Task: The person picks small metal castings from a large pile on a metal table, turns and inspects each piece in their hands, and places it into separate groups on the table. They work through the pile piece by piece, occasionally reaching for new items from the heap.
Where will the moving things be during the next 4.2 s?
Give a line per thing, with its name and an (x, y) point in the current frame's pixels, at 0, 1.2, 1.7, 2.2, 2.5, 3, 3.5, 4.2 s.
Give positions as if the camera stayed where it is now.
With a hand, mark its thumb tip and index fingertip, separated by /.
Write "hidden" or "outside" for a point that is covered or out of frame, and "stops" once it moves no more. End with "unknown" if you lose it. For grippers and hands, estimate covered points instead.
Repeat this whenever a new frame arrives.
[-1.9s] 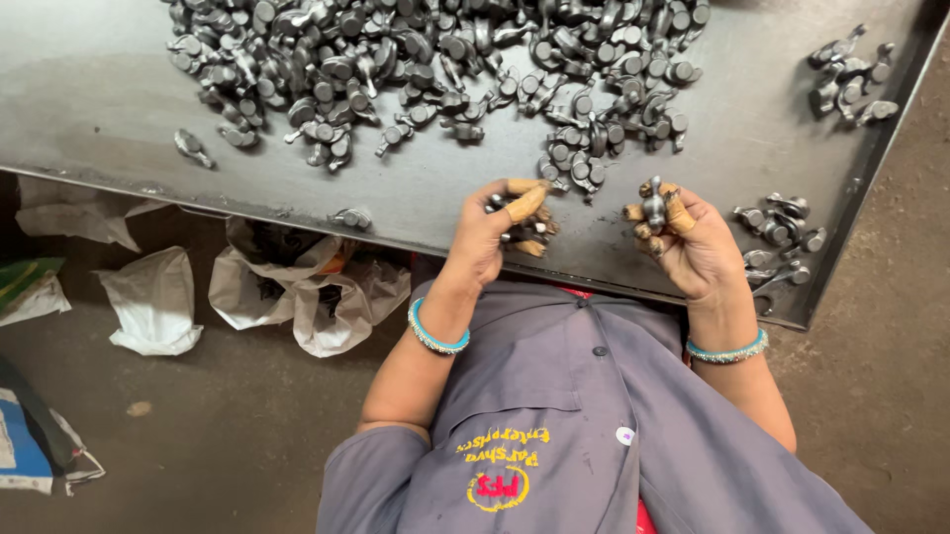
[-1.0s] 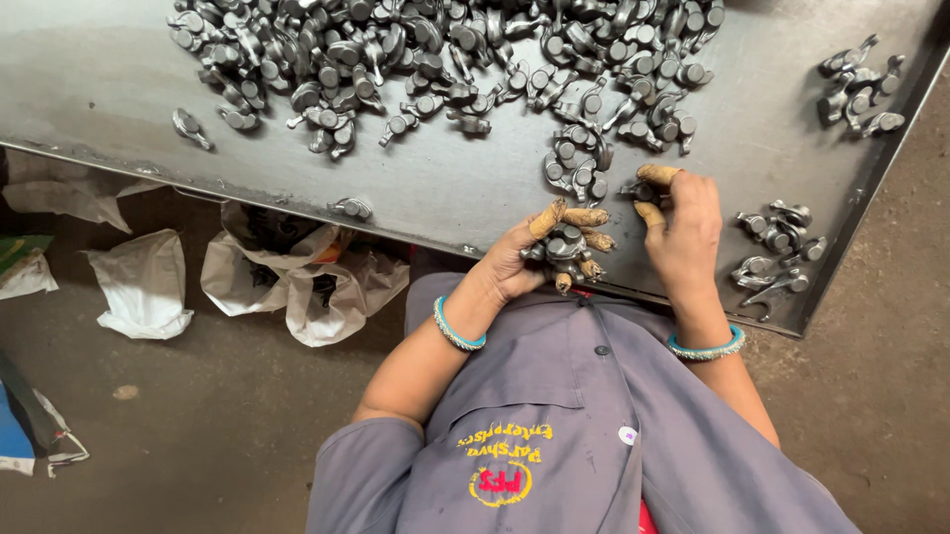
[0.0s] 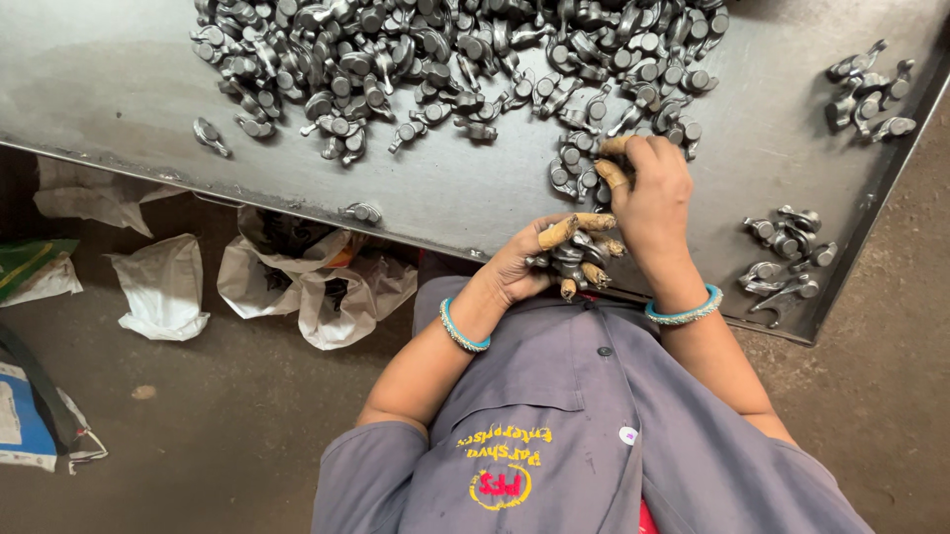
handful of metal castings: (570, 254) (573, 190) hidden hidden hidden hidden hidden hidden
small metal casting: hidden hidden (616, 193) (612, 208) (608, 215) hidden hidden hidden
small metal casting: hidden hidden hidden hidden hidden (589, 178) (614, 213) hidden
left hand: (567, 223)/(606, 221) (572, 134)/(618, 111) outside (599, 220)/(593, 197) (583, 210)/(581, 192) (564, 191)/(546, 156) (573, 203)/(567, 166) (573, 178)/(589, 189)
right hand: (601, 165)/(616, 150) (625, 207)/(636, 179) (607, 203)/(615, 183) (636, 208)/(629, 186) (630, 213)/(619, 198) (600, 186)/(595, 161) (637, 211)/(639, 190) (628, 149)/(631, 123)

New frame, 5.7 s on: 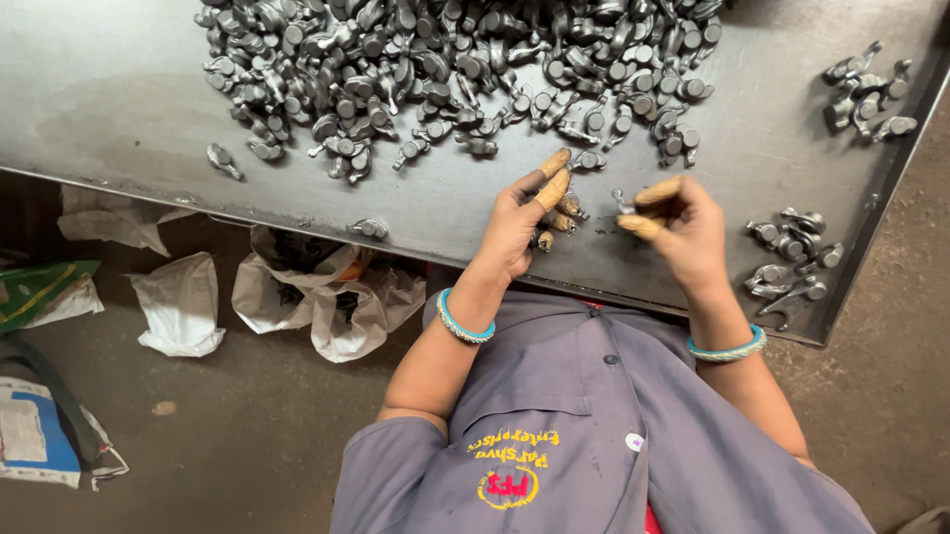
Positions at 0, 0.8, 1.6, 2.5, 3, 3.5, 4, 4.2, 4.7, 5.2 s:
handful of metal castings: (561, 212) (572, 244) (558, 250) (515, 229) (549, 190) hidden hidden hidden hidden hidden
small metal casting: hidden hidden (665, 207) (606, 192) (616, 162) hidden hidden hidden hidden hidden
cluster of metal castings: hidden hidden hidden (346, 148) (346, 148) (346, 148) (301, 133) (313, 131) (486, 171) (589, 176)
left hand: (563, 182)/(568, 160) (575, 194)/(601, 219) (578, 239)/(588, 212) (500, 179)/(539, 199) (524, 130)/(574, 144) outside (315, 199)/(229, 69) (338, 209)/(268, 88) (492, 220)/(462, 138) (519, 212)/(502, 164)
right hand: (622, 214)/(641, 196) (626, 199)/(624, 178) (676, 210)/(682, 188) (622, 198)/(625, 178) (645, 161)/(625, 145) outside (363, 237)/(317, 194) (368, 233)/(334, 189) (527, 206)/(496, 198) (658, 216)/(666, 187)

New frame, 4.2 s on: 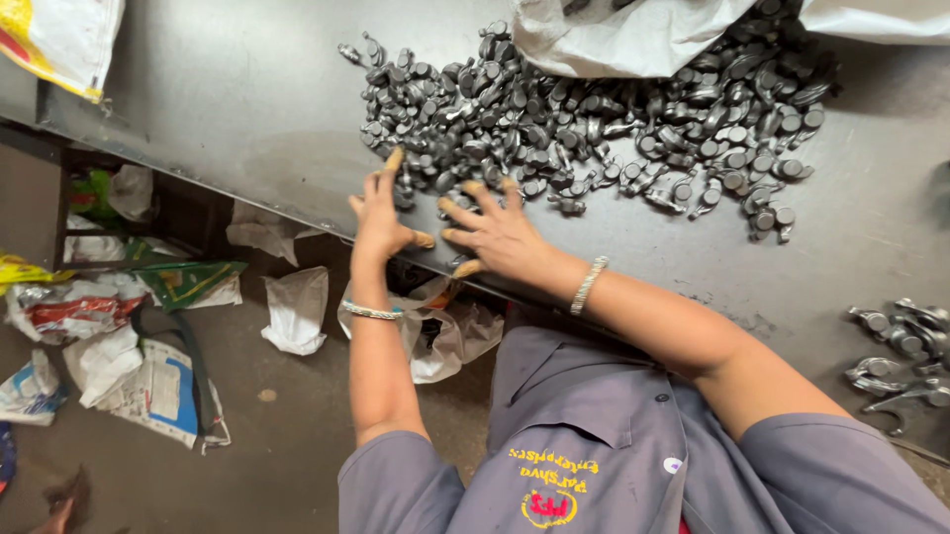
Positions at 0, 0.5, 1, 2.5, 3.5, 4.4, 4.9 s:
cluster of metal castings: (427, 178) (573, 225) (675, 241) hidden hidden hidden hidden
small metal casting: hidden hidden hidden hidden hidden (745, 298) (707, 308)
left hand: (436, 244)/(399, 142) (574, 271)/(554, 193) (600, 267)/(588, 221) (683, 280)/(711, 306) (823, 379)/(840, 320) (680, 264)/(716, 294) (669, 270)/(707, 293)
right hand: (458, 269)/(436, 227) (609, 262)/(580, 251) (748, 290)/(759, 261) (741, 311)/(753, 295) (848, 300)/(876, 274) (751, 319)/(765, 287) (732, 314)/(732, 292)

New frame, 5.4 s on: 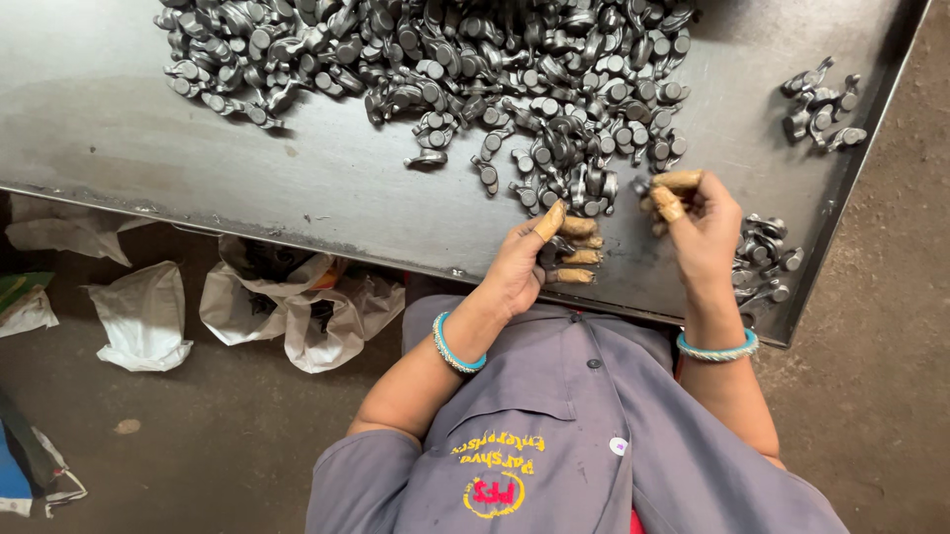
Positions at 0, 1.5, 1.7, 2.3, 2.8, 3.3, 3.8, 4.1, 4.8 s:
handful of metal castings: (552, 254) (559, 263) (542, 261) (538, 258) (550, 263) (532, 247) (542, 256) (556, 260) (522, 249)
small metal casting: hidden hidden (596, 181) (670, 201) (654, 216) hidden hidden hidden hidden
small metal casting: hidden hidden hidden (619, 219) (619, 219) (635, 223) (661, 217) (591, 231) hidden
left hand: (555, 207)/(586, 223) (563, 212)/(591, 235) (550, 212)/(572, 225) (545, 211)/(567, 230) (560, 215)/(592, 226) (530, 200)/(564, 206) (544, 214)/(577, 218) (550, 219)/(584, 219) (524, 223)/(543, 209)
right hand: (657, 188)/(658, 181) (612, 211)/(616, 184) (598, 198)/(590, 164) (692, 199)/(678, 177) (673, 208)/(649, 193) (616, 232)/(635, 214) (679, 217)/(650, 202) (612, 230)/(609, 213) (613, 211)/(614, 190)

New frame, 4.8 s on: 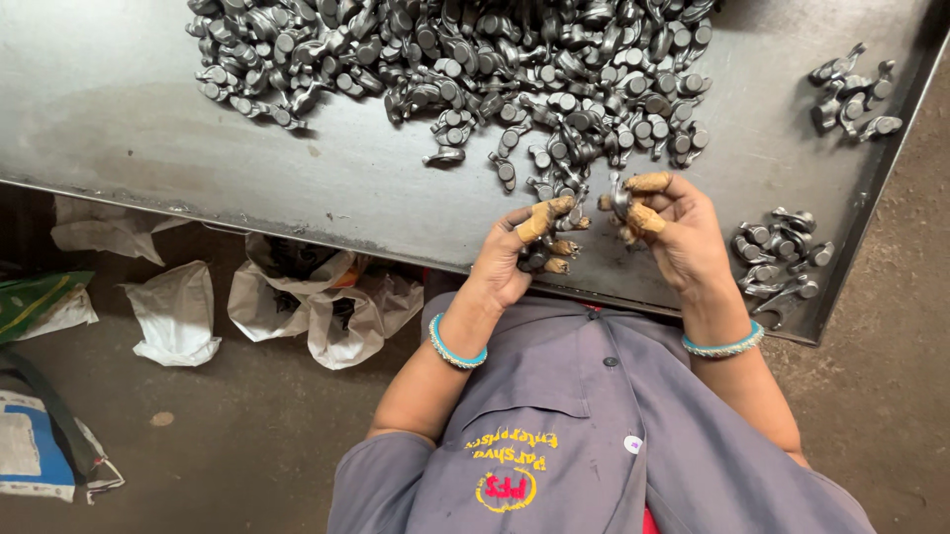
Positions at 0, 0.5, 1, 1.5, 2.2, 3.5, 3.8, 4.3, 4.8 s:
handful of metal castings: (540, 246) (571, 216) hidden hidden hidden hidden hidden hidden hidden
small metal casting: hidden hidden (568, 189) (620, 221) (648, 229) (675, 202) (645, 219) hidden hidden
small metal casting: hidden hidden hidden hidden hidden hidden hidden (613, 213) (661, 214)
left hand: (542, 220)/(561, 205) (569, 174)/(593, 161) outside (541, 222)/(501, 151) (572, 230)/(551, 181) (586, 212)/(590, 194) (573, 214)/(590, 203) (566, 209)/(581, 222) (567, 225)/(588, 213)
right hand: (633, 207)/(633, 185) (620, 212)/(634, 181) (574, 208)/(567, 164) (600, 233)/(612, 199) (661, 227)/(659, 208) (686, 203)/(659, 191) (664, 212)/(645, 199) (636, 210)/(621, 191) (658, 227)/(663, 199)

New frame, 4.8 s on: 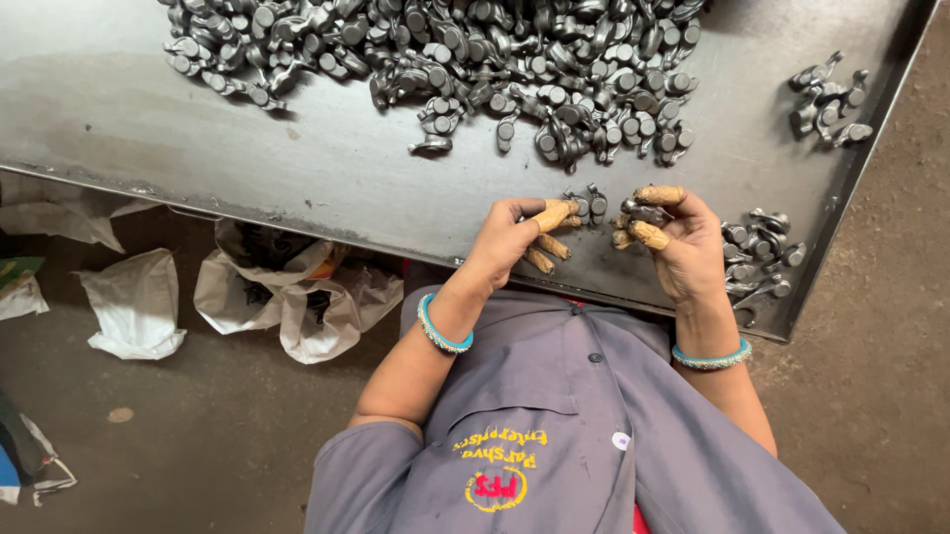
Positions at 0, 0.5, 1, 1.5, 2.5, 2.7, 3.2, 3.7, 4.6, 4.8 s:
handful of metal castings: (559, 244) (555, 250) (512, 229) (527, 235) (517, 228) (536, 237) (488, 173) (515, 199) (558, 235) (541, 236)
small metal casting: (643, 212) (601, 219) hidden hidden hidden hidden hidden hidden hidden hidden
small metal casting: hidden hidden (595, 201) (623, 205) (601, 214) (591, 220) hidden hidden hidden hidden
small metal casting: hidden hidden hidden hidden hidden hidden (571, 153) (617, 206) hidden hidden
left hand: (550, 221)/(571, 209) (558, 197)/(594, 218) (518, 188)/(541, 191) (537, 195)/(559, 201) (517, 187)/(544, 182) (549, 201)/(563, 190) (522, 164)/(506, 133) (552, 203)/(535, 174) (547, 198)/(572, 200) (533, 185)/(572, 195)
right hand: (640, 225)/(645, 197) (612, 239)/(614, 201) (597, 220)/(607, 180) (634, 218)/(635, 191) (614, 222)/(616, 196) (608, 226)/(602, 205) (553, 166)/(573, 136) (620, 211)/(641, 188) (611, 234)/(617, 215) (609, 188)/(611, 163)

